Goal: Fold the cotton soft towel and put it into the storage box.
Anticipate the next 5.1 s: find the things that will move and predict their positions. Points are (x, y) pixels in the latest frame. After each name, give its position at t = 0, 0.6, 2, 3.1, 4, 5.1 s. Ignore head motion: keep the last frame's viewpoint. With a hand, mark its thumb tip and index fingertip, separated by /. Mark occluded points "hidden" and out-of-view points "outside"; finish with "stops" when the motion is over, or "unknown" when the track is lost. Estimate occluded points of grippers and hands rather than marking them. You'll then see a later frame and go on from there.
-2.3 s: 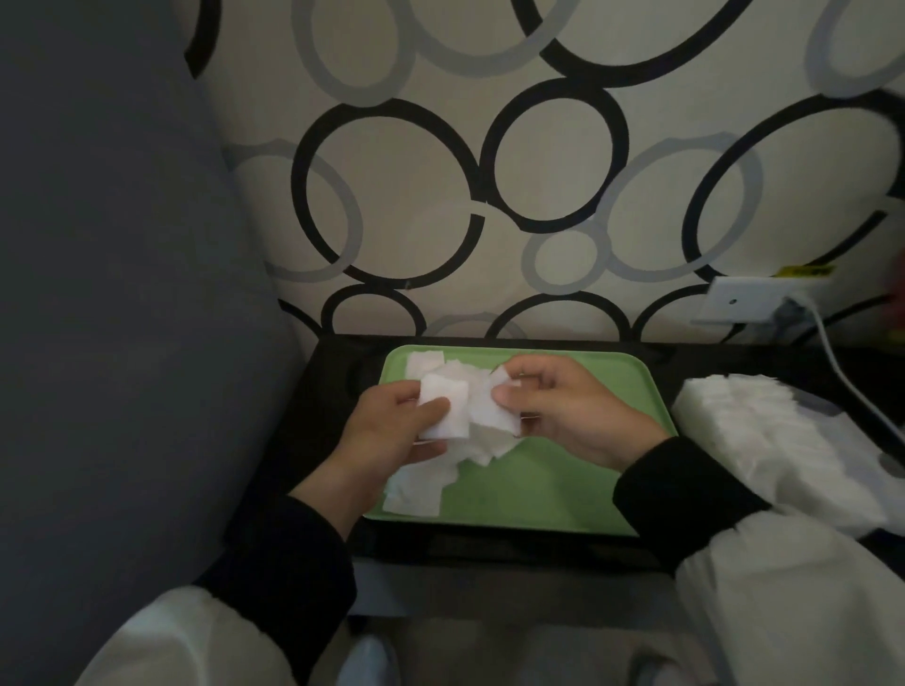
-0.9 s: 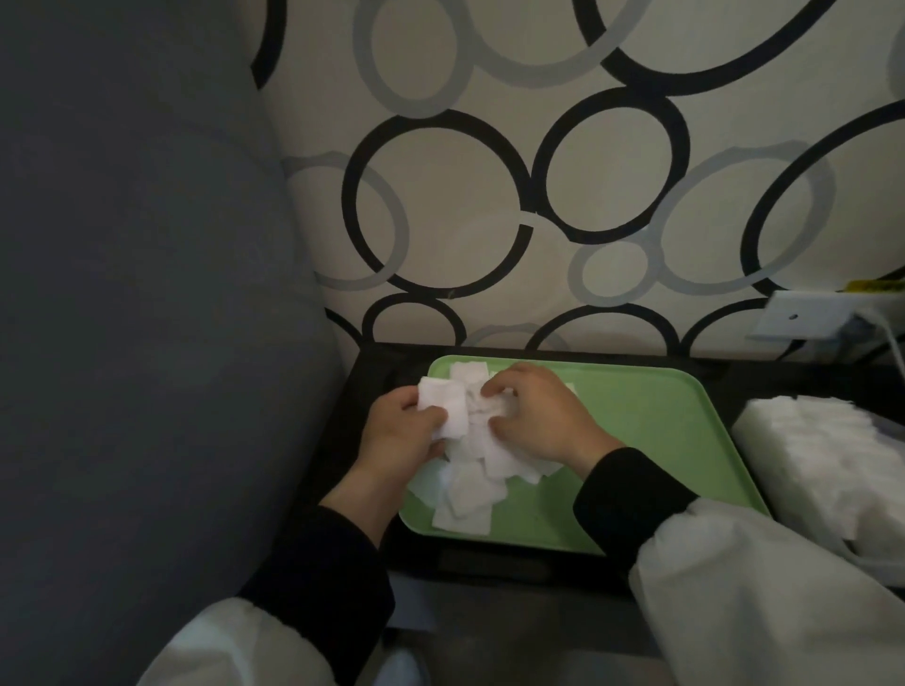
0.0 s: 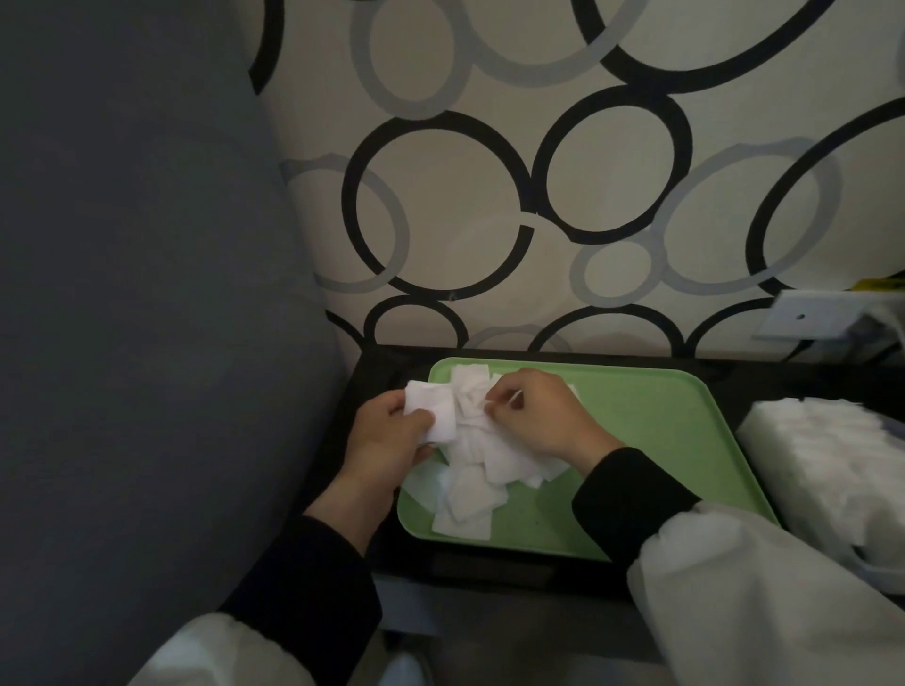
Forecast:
stack of white cotton pads: (431, 410) (454, 414) (567, 416) outside outside (886, 527)
left hand: (428, 412)/(429, 392) (453, 416)/(450, 397) (549, 379)/(566, 396) (803, 500)/(803, 493) (836, 491)/(811, 470) (789, 448)/(787, 464)
right hand: (490, 401)/(485, 402) (528, 389)/(526, 389) (574, 397)/(573, 379) (902, 442)/outside outside/(896, 503) outside

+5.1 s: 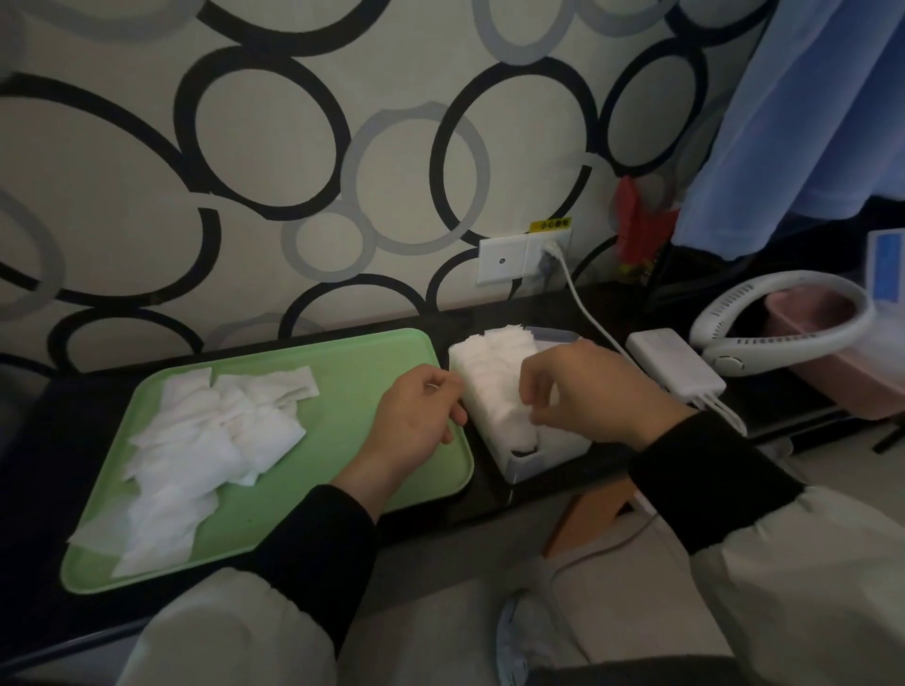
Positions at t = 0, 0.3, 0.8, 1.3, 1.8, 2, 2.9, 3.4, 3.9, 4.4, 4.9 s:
stack of white cotton pads: hidden hidden hidden (267, 437) (277, 433) (276, 432) (310, 455) (303, 456) (258, 440) (255, 439) (239, 424)
left hand: (455, 378)/(459, 392) (441, 395)/(445, 408) (274, 433)/(288, 431) (182, 512)/(152, 461) (175, 548)/(142, 482) (176, 545)/(146, 512) (146, 443)/(150, 448) (194, 422)/(200, 433) (224, 431)/(225, 422) (243, 433)/(232, 420) (226, 413)/(232, 394)
right hand: (533, 416)/(526, 407) (529, 415)/(502, 422) (356, 408)/(346, 417) (263, 438)/(287, 407) (283, 436)/(299, 411) (277, 422)/(284, 414) (317, 436)/(323, 421) (305, 454)/(306, 422) (278, 437)/(274, 408) (264, 426)/(260, 407) (240, 462)/(232, 391)

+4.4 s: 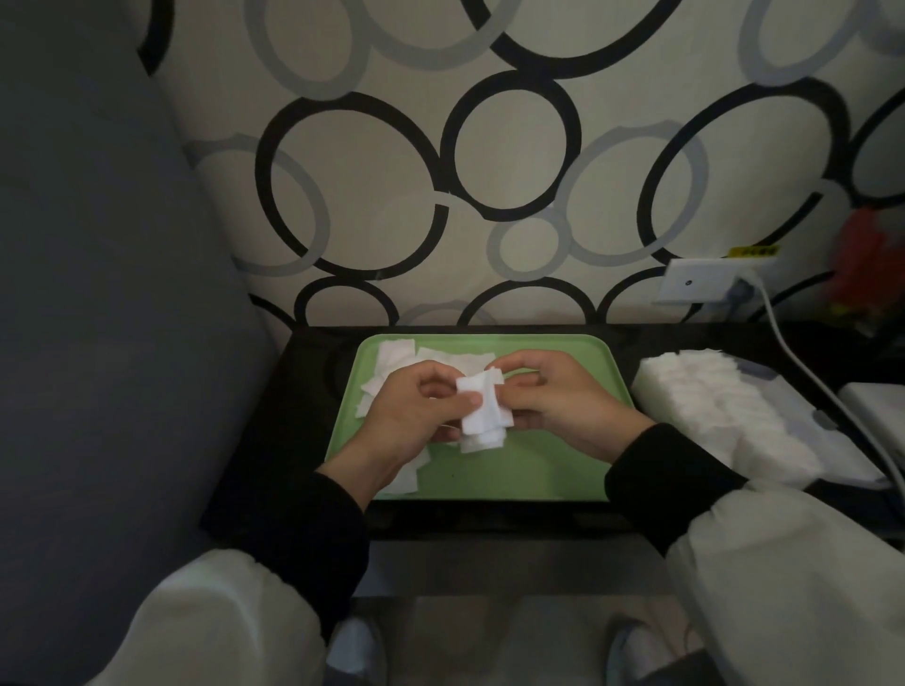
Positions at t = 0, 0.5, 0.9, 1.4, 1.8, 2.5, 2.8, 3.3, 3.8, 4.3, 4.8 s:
stack of white cotton pads: (484, 406) (475, 390) (472, 391) (475, 387) (476, 401) (522, 422) (633, 402) (770, 416) (731, 448) (711, 452) (719, 470)
left hand: (480, 399)/(469, 386) (466, 379)/(470, 364) (460, 363)/(458, 353) (455, 371)/(454, 359) (473, 390)/(464, 379) (526, 415)/(513, 394) (579, 391)/(569, 382) (718, 453)/(719, 444) (690, 430)/(708, 432) (676, 434)/(695, 426) (636, 415)/(655, 413)
right hand: (493, 397)/(487, 380) (479, 422)/(472, 362) (486, 427)/(472, 377) (501, 406)/(489, 389) (487, 416)/(473, 393) (517, 431)/(513, 400) (625, 404)/(628, 392) (779, 424)/(776, 412) (729, 442)/(710, 444) (709, 445)/(703, 429) (714, 405)/(702, 404)

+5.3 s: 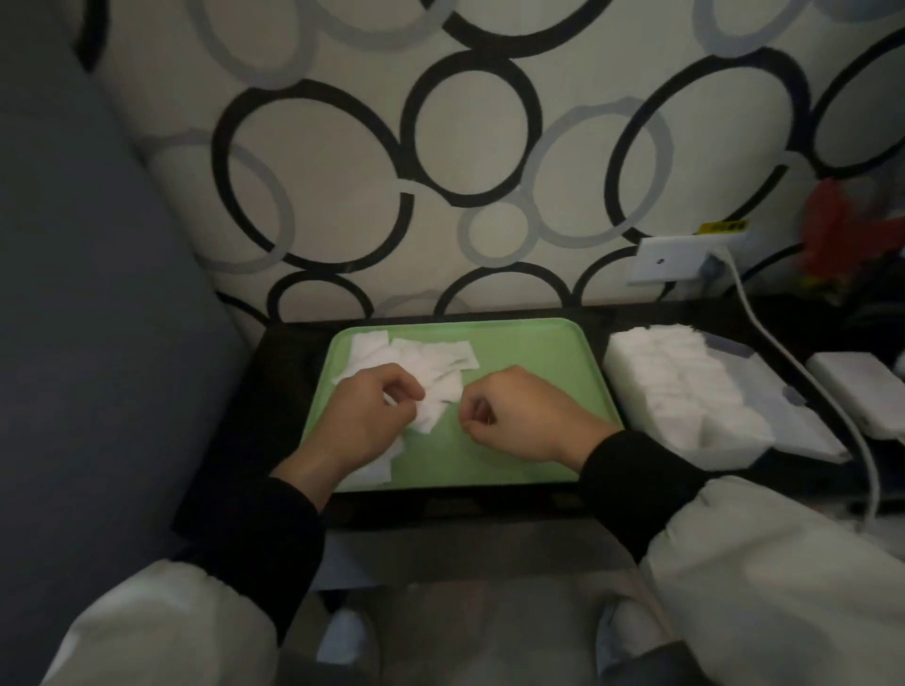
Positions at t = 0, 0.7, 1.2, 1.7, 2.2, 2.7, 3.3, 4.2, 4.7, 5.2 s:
stack of white cotton pads: hidden (375, 410) (382, 420) (432, 376) (441, 381) (414, 414) (430, 411) (431, 392) (413, 399) (407, 395)
left hand: (406, 405)/(421, 401) (347, 465)/(350, 439) (384, 427)/(365, 401) (371, 448)/(350, 446) (346, 409)/(332, 394) (401, 390)/(408, 390) (424, 414)/(425, 388) (375, 457)/(368, 444) (408, 397)/(407, 389) (414, 385)/(404, 387)
right hand: (469, 421)/(467, 426) (399, 428)/(395, 437) (365, 409)/(369, 406) (432, 365)/(430, 370) (435, 376)/(436, 373) (397, 410)/(412, 376) (411, 396)/(427, 368) (437, 385)/(435, 382) (428, 393)/(421, 387) (418, 384)/(413, 379)

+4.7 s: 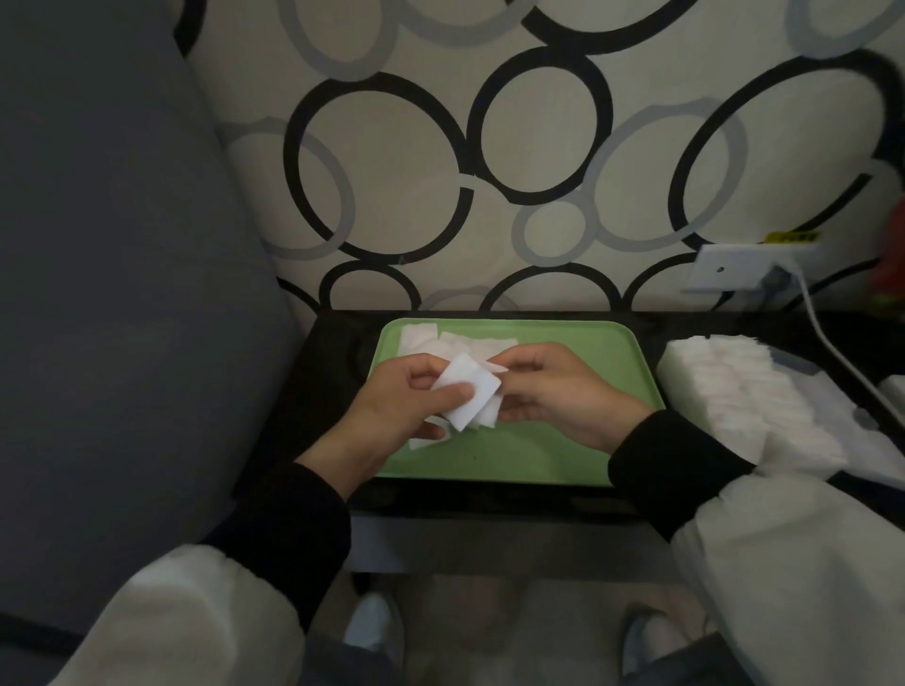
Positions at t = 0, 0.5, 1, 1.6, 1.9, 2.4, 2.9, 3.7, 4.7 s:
stack of white cotton pads: (471, 392) (466, 387) (497, 361) (506, 368) (509, 381) (469, 391) (480, 399) (526, 359) (508, 384)
left hand: (470, 388)/(468, 380) (475, 377)/(464, 378) (435, 410)/(413, 413) (435, 434)/(409, 412) (420, 408)/(405, 380) (463, 390)/(464, 370) (472, 405)/(473, 390) (464, 401)/(428, 399) (506, 381)/(484, 354)
right hand: (488, 386)/(479, 380) (480, 376)/(473, 371) (499, 363)/(505, 355) (507, 367)/(512, 360) (509, 378)/(514, 372) (478, 394)/(474, 382) (488, 394)/(477, 388) (528, 353)/(528, 349) (514, 384)/(506, 374)

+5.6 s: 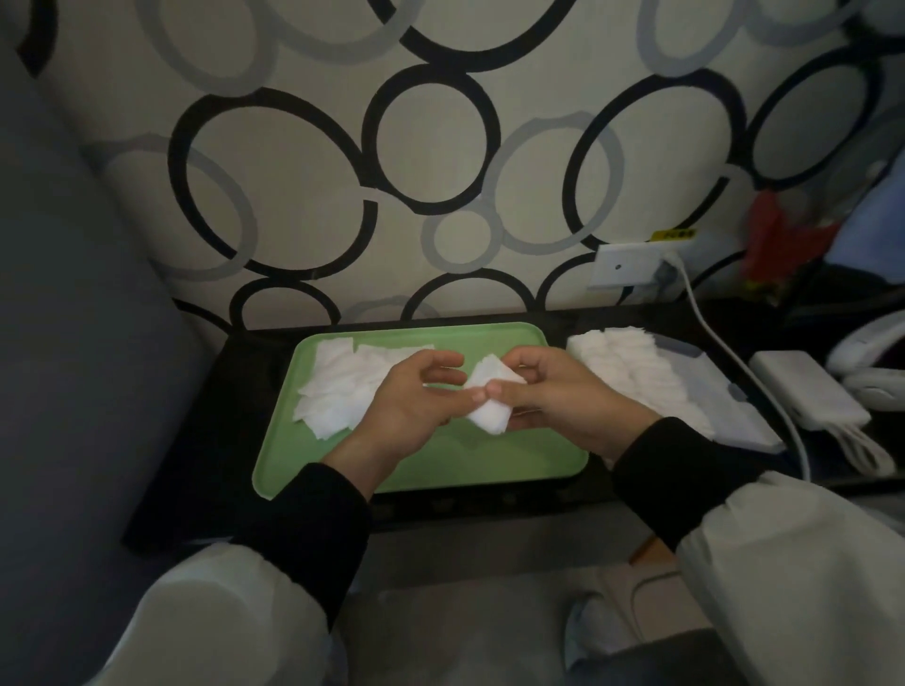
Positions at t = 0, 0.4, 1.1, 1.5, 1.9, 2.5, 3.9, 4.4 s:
stack of white cotton pads: (492, 393) (627, 370) (641, 411) (631, 411) (628, 422) (613, 421) hidden hidden
left hand: (483, 393)/(466, 362) (554, 384)/(544, 375) (612, 412)/(570, 319) (616, 411)/(581, 330) (607, 407)/(577, 335) (607, 395)/(585, 341) (340, 398)/(344, 368) (368, 412)/(365, 371)
right hand: (487, 388)/(487, 381) (626, 366)/(628, 362) (648, 408)/(638, 403) (644, 401)/(625, 399) (634, 423)/(621, 409) (630, 407)/(605, 408) (416, 371)/(396, 349) (384, 386)/(391, 359)

